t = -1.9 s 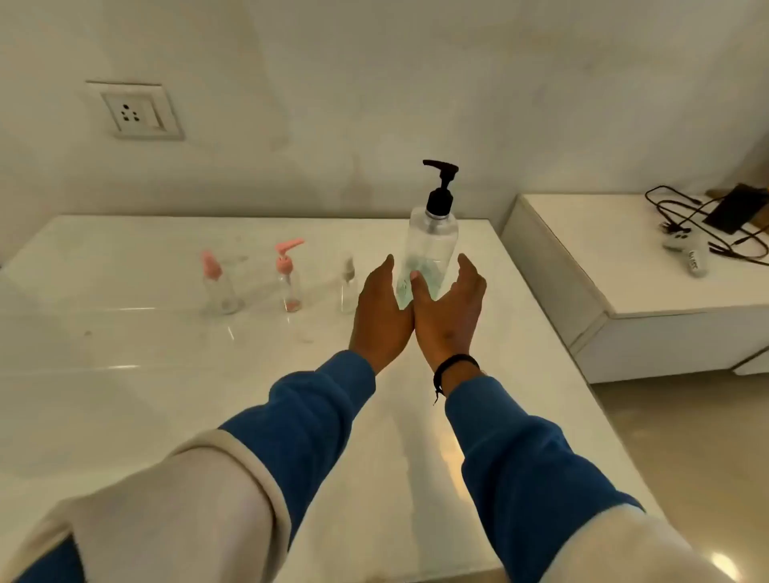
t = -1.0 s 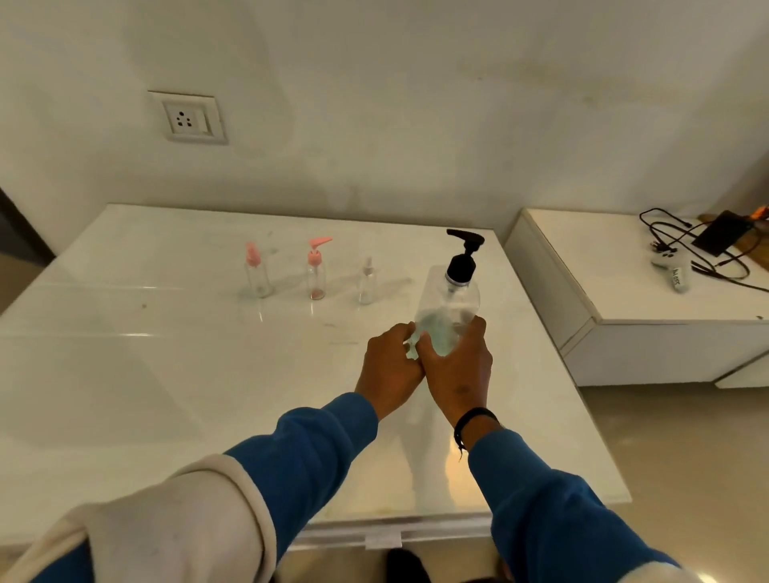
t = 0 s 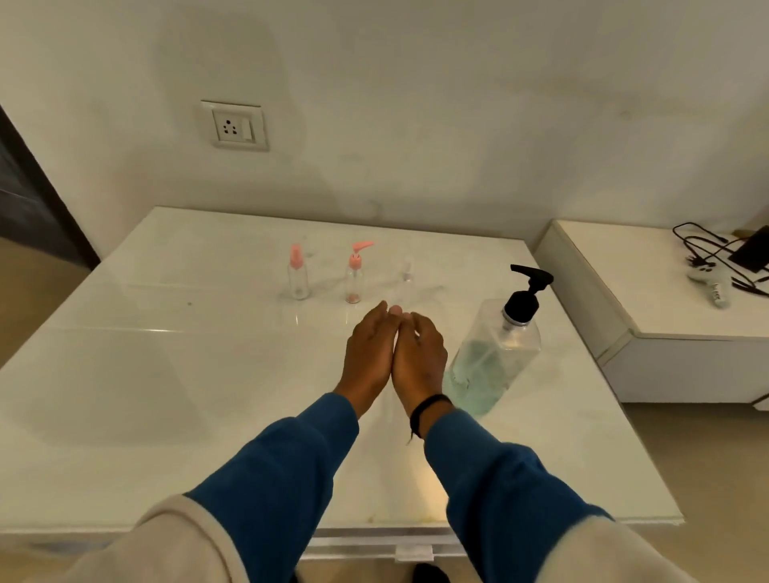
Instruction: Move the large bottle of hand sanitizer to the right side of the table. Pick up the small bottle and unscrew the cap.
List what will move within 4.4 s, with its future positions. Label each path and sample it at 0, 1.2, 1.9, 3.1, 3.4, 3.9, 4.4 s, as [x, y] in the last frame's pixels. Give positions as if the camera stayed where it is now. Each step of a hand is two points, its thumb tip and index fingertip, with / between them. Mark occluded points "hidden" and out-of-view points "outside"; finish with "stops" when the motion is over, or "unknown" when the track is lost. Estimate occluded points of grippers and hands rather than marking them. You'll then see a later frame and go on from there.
small clear bottle: [406, 292] [382, 337] [374, 365] [381, 212] outside hidden hidden
small white spray cap: [407, 270] [386, 313] [377, 336] [390, 121] outside hidden hidden
left hand: [395, 309]/[387, 299] [376, 338]/[376, 326] [352, 370]/[340, 341] [392, 183]/[380, 143] outside unknown
right hand: [409, 314]/[410, 311] [390, 334]/[396, 318] [386, 366]/[402, 344] [393, 133]/[381, 149] outside unknown

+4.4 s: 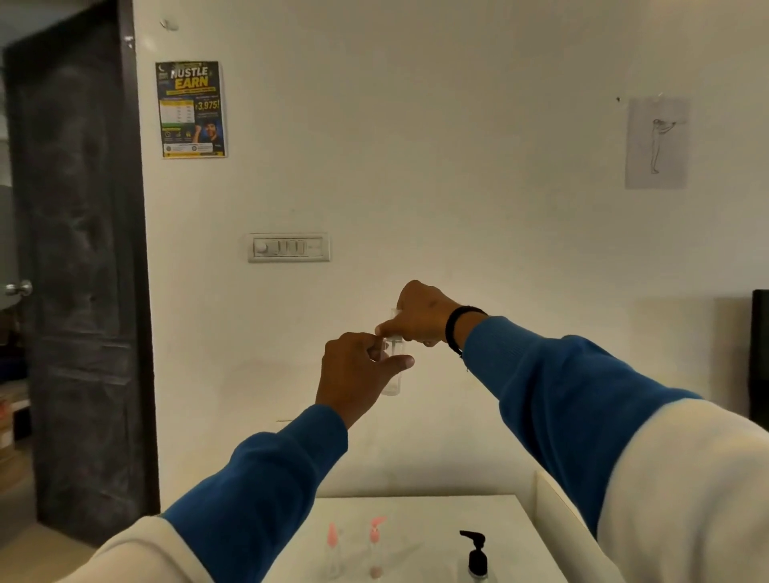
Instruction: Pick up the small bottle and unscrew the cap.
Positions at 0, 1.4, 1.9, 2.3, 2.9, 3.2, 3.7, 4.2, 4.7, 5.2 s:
right hand: [377, 330]/[403, 325] [380, 323]/[406, 319] [377, 328]/[399, 327] [364, 326]/[391, 325] [367, 327]/[392, 324] [368, 334]/[373, 322] [376, 335]/[372, 326] [377, 330]/[371, 321] [380, 338]/[392, 338] [384, 337]/[384, 335]

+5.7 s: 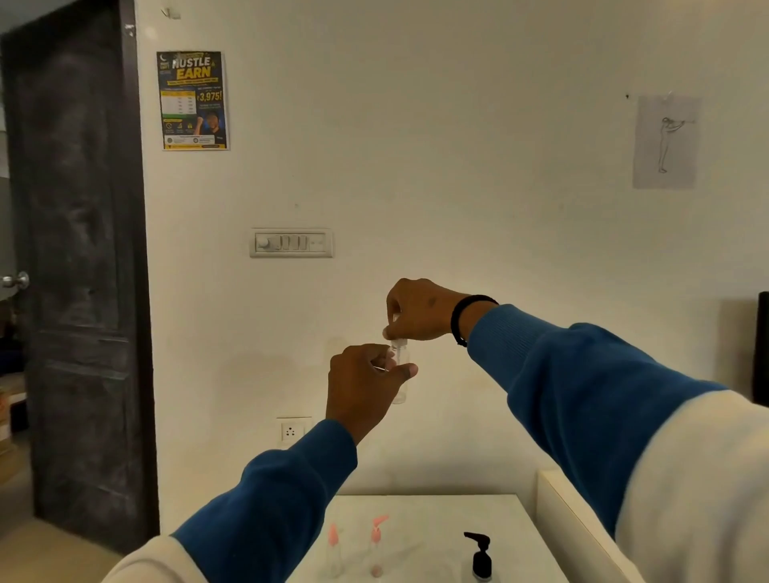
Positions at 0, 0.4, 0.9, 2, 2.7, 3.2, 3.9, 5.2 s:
small clear bottle: [398, 377] [400, 378] [398, 379] [392, 383] [390, 387] [389, 392] [390, 392] [389, 403]
small white spray cap: [398, 328] [399, 334] [399, 336] [388, 335] [385, 336] [385, 341] [386, 341] [385, 351]
left hand: [414, 362]/[394, 365] [417, 362]/[397, 365] [414, 364]/[395, 371] [409, 366]/[391, 369] [406, 367]/[389, 371] [404, 372]/[387, 375] [405, 373]/[388, 381] [403, 384]/[386, 392]
right hand: [387, 331]/[400, 327] [383, 324]/[404, 323] [384, 331]/[406, 329] [374, 343]/[381, 338] [374, 353]/[371, 335] [380, 356]/[374, 342] [362, 346]/[386, 339] [363, 363]/[378, 344]

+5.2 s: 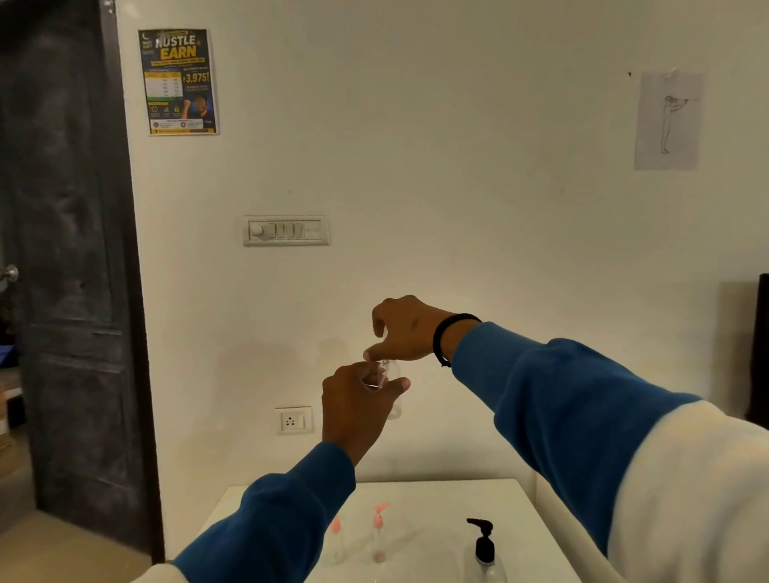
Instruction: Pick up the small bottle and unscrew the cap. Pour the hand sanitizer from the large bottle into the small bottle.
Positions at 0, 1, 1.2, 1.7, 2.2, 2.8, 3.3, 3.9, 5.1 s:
large sanitizer bottle with black pump: [485, 569] [485, 569] [485, 569] [485, 569] [485, 569] [485, 569] [485, 569] [485, 569] [449, 559]
small clear bottle: [390, 392] [387, 382] [386, 379] [391, 401] [382, 534] outside outside outside [447, 543]
small white spray cap: [386, 339] [411, 283] [432, 264] [456, 349] [412, 532] outside outside hidden outside
left hand: [404, 373]/[387, 380] [402, 370]/[382, 371] [401, 371]/[381, 372] [406, 396]/[388, 396] [392, 538]/[382, 517] outside outside outside/[361, 565] [451, 553]/[440, 524]
right hand: [363, 351]/[378, 331] [399, 296]/[402, 294] [418, 279]/[421, 276] [440, 350]/[458, 350] [409, 533]/[424, 543] outside outside outside [489, 515]/[484, 515]

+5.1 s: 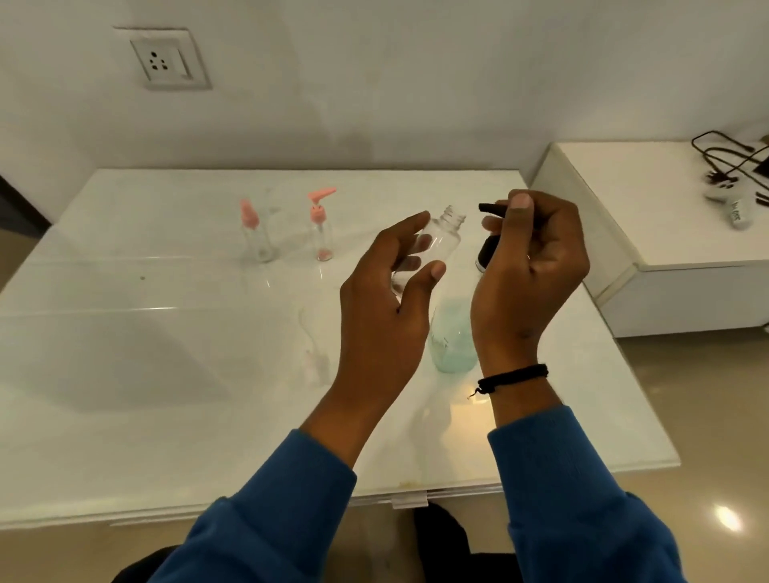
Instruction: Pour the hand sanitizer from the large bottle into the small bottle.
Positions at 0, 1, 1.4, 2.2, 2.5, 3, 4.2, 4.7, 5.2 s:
large sanitizer bottle with black pump: [466, 301] [436, 300] stops
small clear bottle: [430, 246] [405, 238] [406, 239] [409, 242] [410, 244] stops
left hand: [435, 262]/[419, 216] [410, 243]/[401, 196] [413, 243]/[389, 209] [407, 270]/[380, 232] [403, 280]/[379, 237] [402, 279]/[378, 241] [406, 282]/[380, 244] stops
right hand: [531, 199]/[519, 199] [478, 198]/[482, 203] [485, 197]/[489, 208] [478, 193]/[476, 218] [480, 187]/[477, 224] [499, 198]/[482, 238] [496, 196]/[481, 233] [497, 190]/[481, 226] [494, 196]/[479, 237]

